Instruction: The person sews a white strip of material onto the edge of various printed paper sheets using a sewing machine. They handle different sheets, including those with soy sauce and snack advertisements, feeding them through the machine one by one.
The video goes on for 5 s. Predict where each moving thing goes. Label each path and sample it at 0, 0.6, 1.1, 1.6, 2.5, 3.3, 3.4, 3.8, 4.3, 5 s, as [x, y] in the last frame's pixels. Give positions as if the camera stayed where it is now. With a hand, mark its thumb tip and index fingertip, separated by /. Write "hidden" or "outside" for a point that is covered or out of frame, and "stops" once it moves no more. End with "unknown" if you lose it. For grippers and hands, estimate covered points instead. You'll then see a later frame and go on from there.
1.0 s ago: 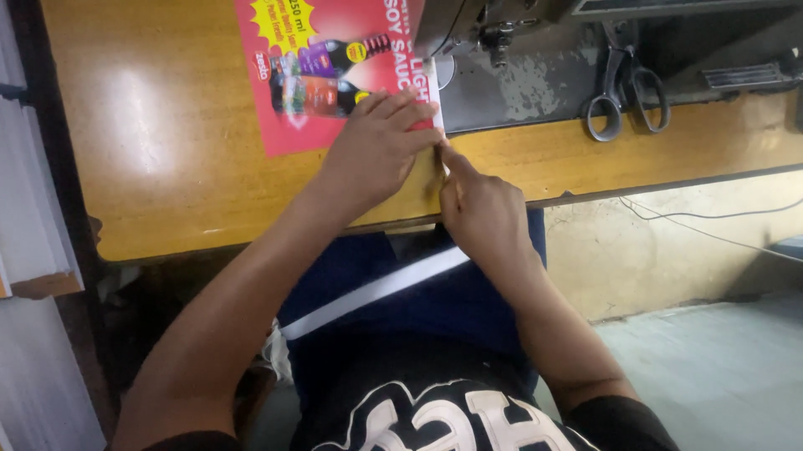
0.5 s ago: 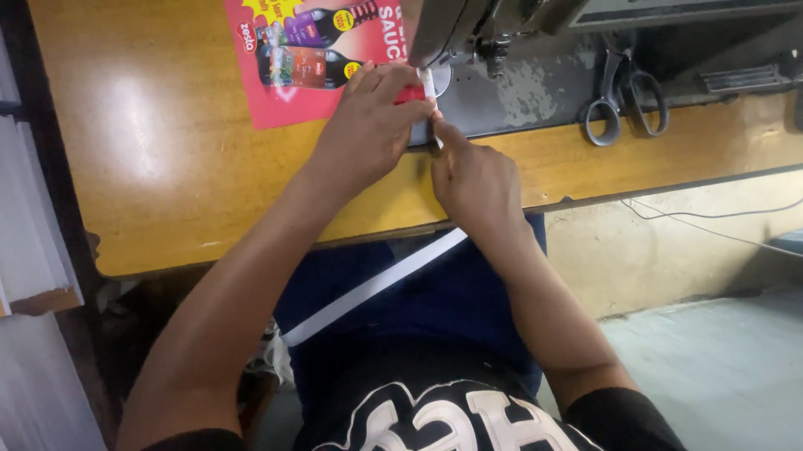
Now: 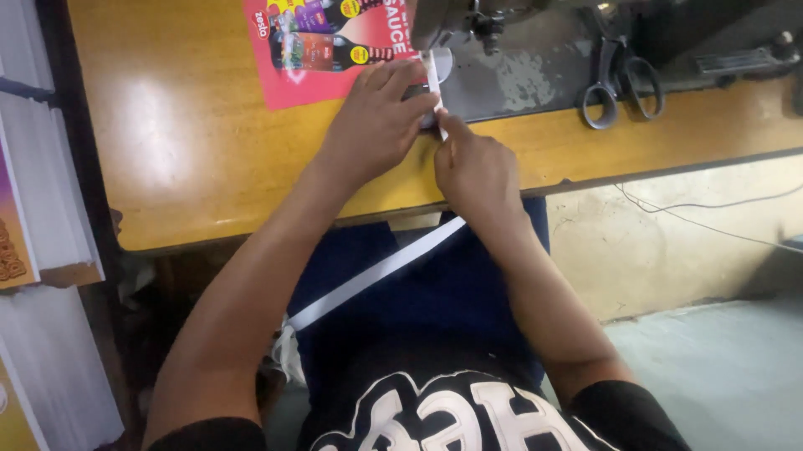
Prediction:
red soy sauce advertisement sheet: [329, 44] [339, 66] [339, 66] [339, 66] [339, 66] hidden hidden hidden hidden hidden
long white strip of material: [420, 247] [452, 176] [452, 171] [445, 176] [443, 174] [445, 178] [445, 178] [445, 178] [447, 185] [444, 177]
left hand: [421, 117]/[433, 100] [451, 182]/[452, 166] [470, 183]/[452, 154] [465, 192]/[447, 165] [462, 193]/[448, 170] [458, 192]/[450, 167] [458, 192]/[449, 166] [457, 191]/[450, 165] [452, 170]/[442, 147] [437, 137]/[429, 120]
right hand: [449, 144]/[443, 114] [469, 238]/[460, 199] [466, 240]/[458, 207] [458, 250]/[448, 217] [452, 247]/[444, 207] [450, 245]/[445, 203] [452, 245]/[446, 202] [452, 245]/[446, 204] [457, 240]/[454, 198] [458, 221]/[457, 185]

